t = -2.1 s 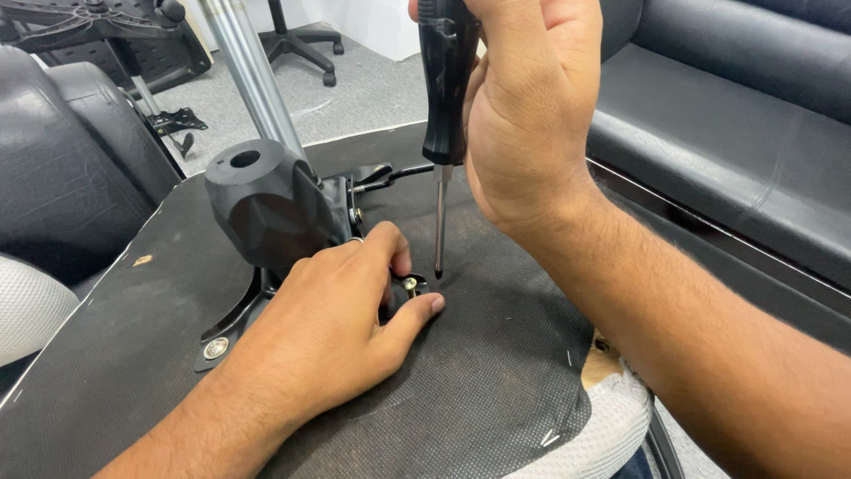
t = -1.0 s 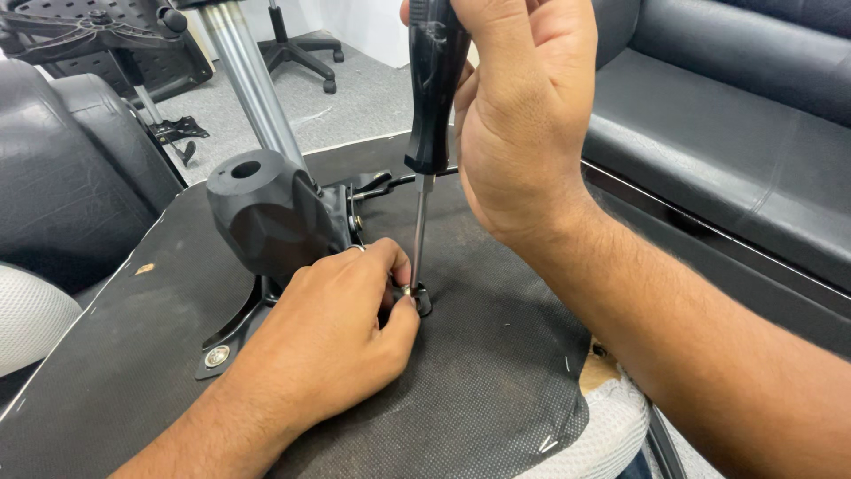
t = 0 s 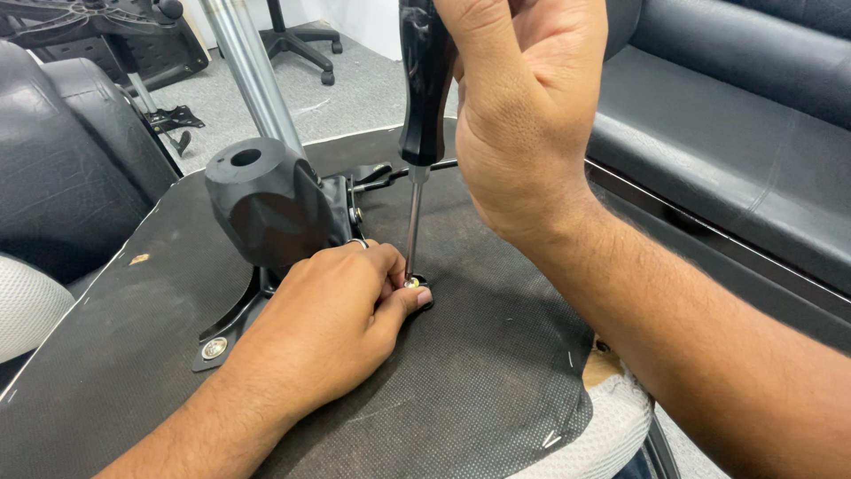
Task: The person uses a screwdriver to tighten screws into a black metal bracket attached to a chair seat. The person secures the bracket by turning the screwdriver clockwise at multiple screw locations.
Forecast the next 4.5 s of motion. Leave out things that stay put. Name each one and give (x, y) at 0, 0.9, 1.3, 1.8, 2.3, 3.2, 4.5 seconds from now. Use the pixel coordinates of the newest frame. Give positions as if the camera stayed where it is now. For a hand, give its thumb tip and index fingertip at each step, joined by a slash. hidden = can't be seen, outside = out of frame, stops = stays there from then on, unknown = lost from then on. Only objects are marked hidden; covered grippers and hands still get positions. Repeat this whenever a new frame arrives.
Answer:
black-handled screwdriver: (423, 122) (419, 123) (419, 121) (398, 124) (402, 124) (410, 126) (410, 126)
right hand: outside/(444, 31) outside/(430, 8) outside/(428, 0) (411, 1)/(384, 23) (404, 24)/(383, 2) (401, 26)/(406, 64) outside/(421, 45)

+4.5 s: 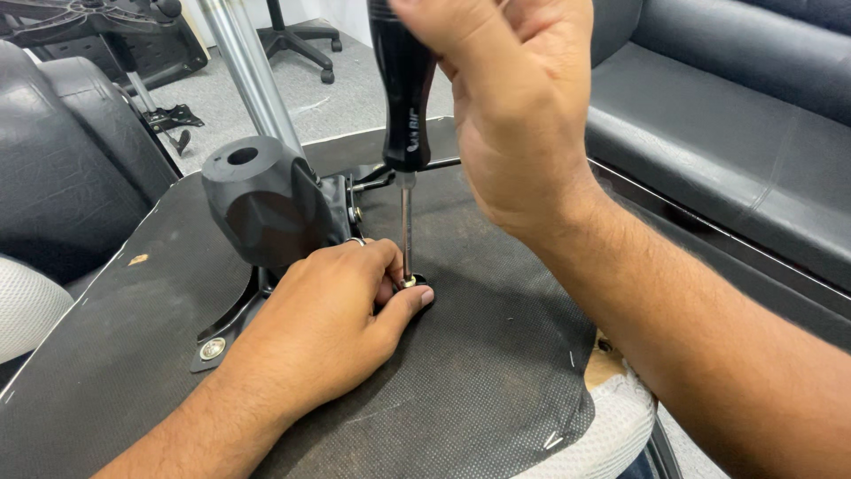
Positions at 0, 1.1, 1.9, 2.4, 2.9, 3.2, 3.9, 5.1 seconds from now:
left hand: (434, 295)/(397, 293) (434, 295)/(397, 292) (433, 297)/(392, 294) (409, 307)/(392, 295) (408, 306)/(393, 294) (403, 311)/(386, 304) (414, 301)/(392, 292) (423, 297)/(397, 291)
right hand: outside/(418, 45) outside/(449, 56) (413, 6)/(409, 37) outside/(422, 48) outside/(421, 64) (400, 8)/(402, 39) outside/(447, 55) outside/(411, 26)

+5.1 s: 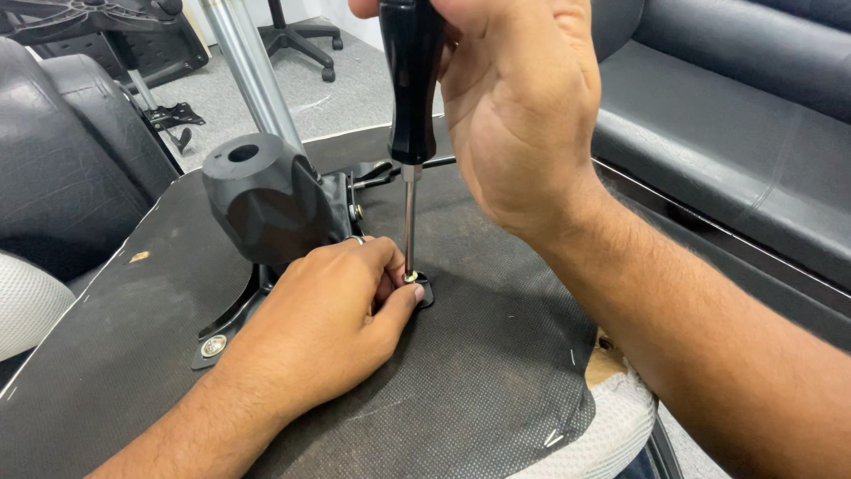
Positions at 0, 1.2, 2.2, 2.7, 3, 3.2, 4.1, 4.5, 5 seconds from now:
black-handled screwdriver: (412, 122) (401, 120) (448, 94) (435, 102) (425, 111) (421, 122) (417, 131) stops
left hand: (423, 293)/(396, 287) (419, 293)/(392, 296) (425, 284)/(398, 285) (427, 285)/(392, 288) (411, 288)/(404, 284) (428, 286)/(393, 294) (434, 300)/(419, 255) (407, 288)/(407, 277) (445, 297)/(393, 275)
right hand: outside/(412, 18) (400, 26)/(411, 35) outside/(483, 48) (427, 9)/(466, 51) (404, 20)/(423, 9) (392, 43)/(417, 17) (383, 63)/(409, 20) (381, 60)/(409, 21) (380, 61)/(409, 11)

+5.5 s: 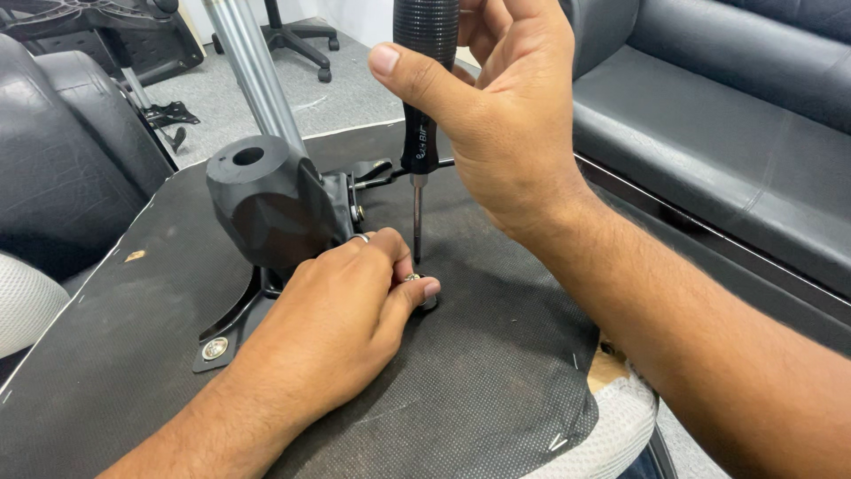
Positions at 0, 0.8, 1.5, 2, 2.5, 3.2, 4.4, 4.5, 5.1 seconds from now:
black-handled screwdriver: (420, 130) (420, 135) (398, 131) (435, 146) (407, 144) (414, 122) (132, 211) (137, 209) (183, 159)
silver screw: (412, 278) (421, 271) outside hidden hidden hidden hidden hidden hidden
silver screw with washer: (214, 347) (214, 347) (214, 347) (214, 347) (214, 347) (214, 347) (214, 347) (214, 347) (238, 295)
chair seat with black metal bracket: (374, 313) (374, 313) (374, 313) (350, 313) (337, 312) (310, 321) (243, 338) (235, 332) (257, 302)
left hand: (435, 285)/(395, 286) (411, 275)/(397, 271) (74, 332)/(60, 328) unknown
right hand: (384, 65)/(417, 14) (383, 63)/(408, 29) (356, 66)/(388, 8) (423, 85)/outside (408, 83)/outside (408, 49)/outside (71, 156)/(104, 25) (70, 137)/(107, 49) (108, 79)/(147, 78)

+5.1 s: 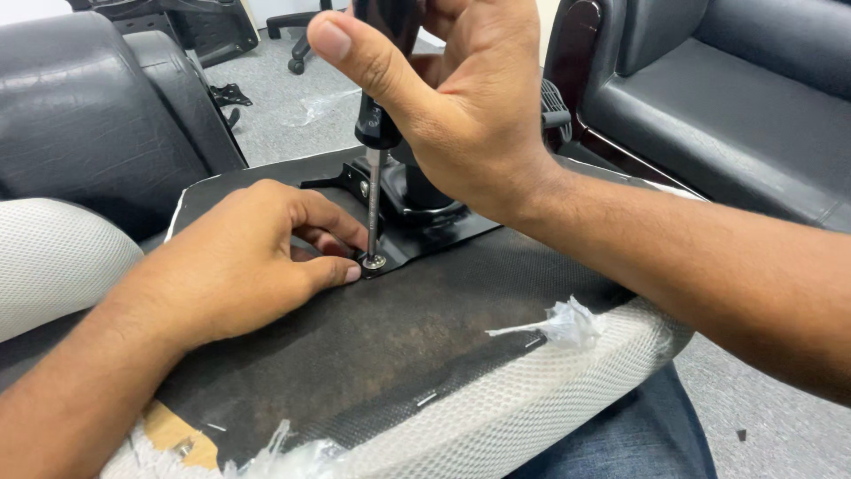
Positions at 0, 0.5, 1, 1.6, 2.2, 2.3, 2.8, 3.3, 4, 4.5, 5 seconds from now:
black-handled screwdriver: (379, 122) (384, 146) (387, 159) (321, 119) (326, 124) (320, 127) (316, 117) (330, 126) (323, 139) (340, 134) (339, 134)
silver screw with washer: (374, 261) (375, 278) (384, 287) (389, 280) (387, 290) (378, 293) (374, 296) (377, 294) (367, 298) stops
chair seat with black metal bracket: (412, 266) (413, 278) (412, 286) stops
left hand: (357, 273)/(357, 252) (357, 293)/(366, 274) (369, 305)/(366, 280) (390, 311)/(379, 286) (386, 354)/(376, 285) (383, 354)/(370, 286) (380, 344)/(364, 296) (379, 315)/(363, 301) (374, 315)/(356, 297) (364, 313)/(369, 294) (361, 312)/(367, 295)
right hand: (335, 41)/(357, 41) (353, 86)/outside (340, 94)/outside (251, 8)/(291, 14) (242, 8)/(313, 38) (243, 15)/(332, 42) (293, 22)/(326, 38) (263, 27)/(321, 36) (299, 21)/(267, 14) outside/(339, 10) outside

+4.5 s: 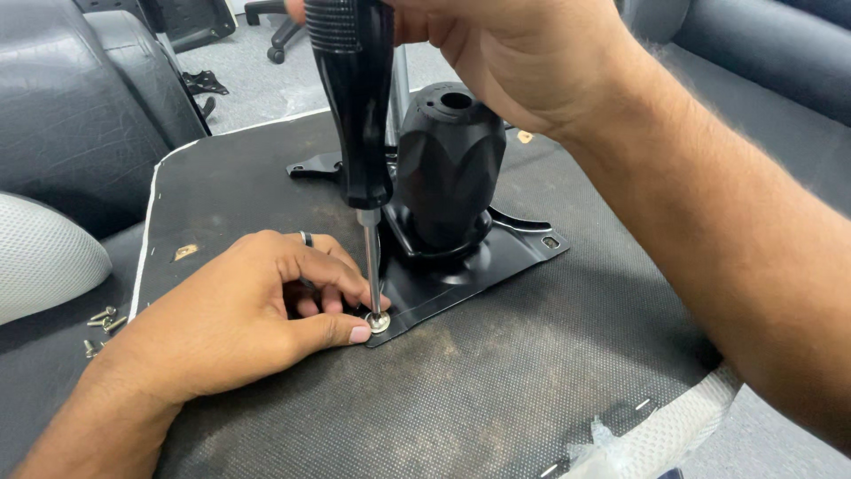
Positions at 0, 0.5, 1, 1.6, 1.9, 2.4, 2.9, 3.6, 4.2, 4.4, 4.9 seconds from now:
left hand: (373, 333)/(378, 312) (370, 332)/(375, 313) (371, 325)/(378, 310) (367, 325)/(377, 311) (370, 326)/(376, 311) (370, 323)/(376, 309) (369, 324)/(378, 306) (365, 329)/(376, 310) (373, 325)/(377, 310) (371, 325)/(376, 309) (359, 318)/(374, 305)
right hand: outside/(367, 17) outside outside/(373, 4) outside outside outside/(402, 13) outside outside/(390, 12) outside outside outside

